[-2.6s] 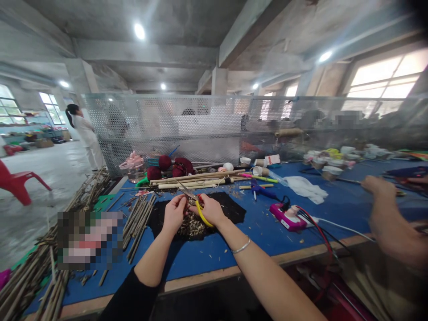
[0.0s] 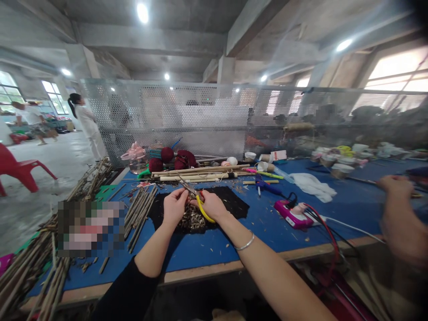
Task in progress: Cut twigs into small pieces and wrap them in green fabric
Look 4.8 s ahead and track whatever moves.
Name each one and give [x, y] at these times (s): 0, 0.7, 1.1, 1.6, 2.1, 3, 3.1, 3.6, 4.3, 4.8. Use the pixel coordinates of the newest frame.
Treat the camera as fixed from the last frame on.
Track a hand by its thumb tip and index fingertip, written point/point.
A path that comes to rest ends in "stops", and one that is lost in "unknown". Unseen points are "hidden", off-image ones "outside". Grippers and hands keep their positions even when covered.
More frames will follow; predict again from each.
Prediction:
scissors with yellow and red handles: [199, 198] [200, 198] [198, 200] [197, 201] [197, 201] [207, 191] [209, 189] [208, 189] [202, 190] [197, 197]
short twig piece: [187, 191] [187, 191] [186, 192] [185, 193] [188, 194] [191, 193] [193, 193] [196, 196] [189, 190] [185, 193]
left hand: [190, 191]/[189, 190] [189, 190]/[189, 192] [188, 191]/[190, 193] [184, 192]/[188, 198] [186, 193]/[189, 198] [192, 194]/[191, 195] [194, 195]/[193, 197] [195, 199]/[199, 198] [188, 189]/[189, 192] [185, 193]/[188, 194]
right hand: [191, 203]/[200, 200] [192, 201]/[201, 203] [190, 206]/[199, 197] [188, 206]/[199, 200] [189, 206]/[198, 197] [199, 192]/[204, 194] [198, 193]/[203, 193] [197, 194]/[202, 193] [193, 202]/[200, 192] [190, 210]/[199, 195]

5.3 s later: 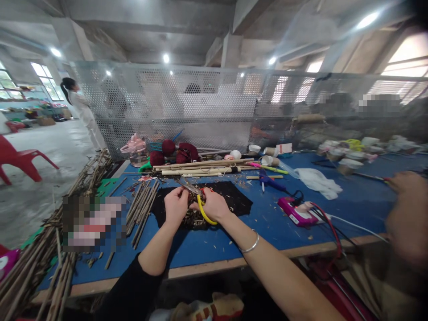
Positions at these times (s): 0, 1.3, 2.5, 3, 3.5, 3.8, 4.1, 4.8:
scissors with yellow and red handles: [199, 198] [250, 190] [256, 190] stops
short twig piece: [187, 190] [180, 207] [178, 207] [178, 207] [177, 205] [179, 206] [178, 201] hidden
maroon fabric scrap: [187, 153] [187, 153] [219, 131] [206, 142] [190, 157] [197, 145] [204, 161] [207, 159]
left hand: [187, 190]/[190, 196] [182, 211]/[180, 207] [178, 210]/[177, 208] [178, 210]/[177, 207] [179, 207]/[178, 205] [181, 209]/[180, 205] [180, 203]/[178, 199] [150, 167]/[150, 166]
right hand: [191, 206]/[202, 197] [254, 195]/[258, 193] [218, 116]/[218, 121] [210, 124]/[211, 128] [192, 155]/[193, 154] [201, 140]/[199, 145] [206, 157]/[207, 149] [230, 180]/[231, 178]

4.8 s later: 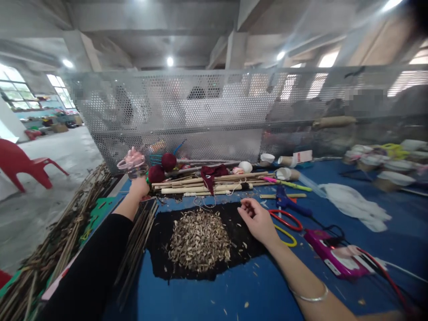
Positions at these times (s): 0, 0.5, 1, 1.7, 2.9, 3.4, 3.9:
green fabric: [148, 180] [150, 185] [152, 190] hidden [242, 168] [288, 194] [282, 224]
long twig: hidden hidden hidden hidden [155, 251] [159, 241] [146, 218]
right hand: [240, 209]/[241, 205] [238, 210]/[238, 207] [235, 214]/[235, 212] [231, 217]/[232, 213] [244, 120]/[236, 133] [302, 153]/[291, 166] [268, 183]/[269, 193]

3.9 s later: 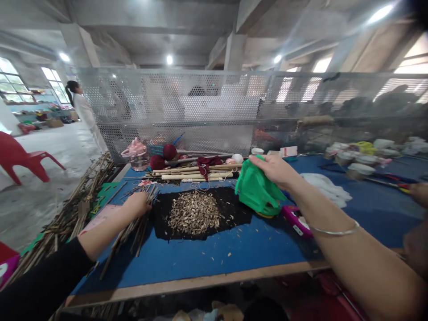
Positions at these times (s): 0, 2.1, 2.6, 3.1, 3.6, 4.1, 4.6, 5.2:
black cloth: [223, 211] [223, 211] [223, 211] [223, 211] [223, 211] [193, 214] [194, 215] [203, 215]
pile of twig chips: [195, 212] [195, 212] [195, 212] [195, 212] [195, 212] [191, 214] [192, 215] [202, 227]
green fabric: [257, 189] [213, 272] [209, 275] [204, 277] [198, 280] [154, 250] [165, 250] [178, 250]
piece of string: hidden [200, 186] [200, 160] hidden hidden hidden hidden hidden
left hand: [151, 205]/[146, 203] [220, 287]/[223, 290] unknown
right hand: [249, 160]/[250, 170] [213, 188]/[206, 186] [198, 147]/[200, 148] [210, 181]/[213, 181] [237, 208]/[245, 207] [209, 190]/[209, 192] [195, 197]/[196, 197] [189, 202]/[186, 196]

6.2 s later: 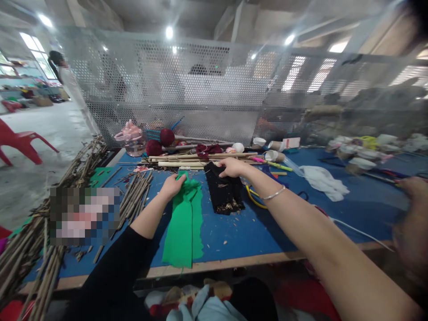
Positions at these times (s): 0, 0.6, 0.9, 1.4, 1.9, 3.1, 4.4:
black cloth: [224, 190] [212, 194] [219, 190] stops
pile of twig chips: [229, 205] [202, 200] [197, 193] [197, 193] [197, 193] [197, 193] [221, 190]
green fabric: [184, 223] [183, 224] [170, 217] [167, 223] [178, 227] stops
left hand: [188, 174]/[184, 178] [170, 194]/[166, 196] [150, 180]/[154, 179] [140, 179]/[141, 176] [149, 180]/[144, 170] [189, 179]/[187, 185] [201, 182]/[198, 187]
right hand: [221, 176]/[219, 170] [194, 184]/[199, 182] [180, 187]/[182, 184] [167, 238]/[167, 209] [184, 241]/[180, 210] [257, 192]/[256, 183] [223, 181]/[226, 185]

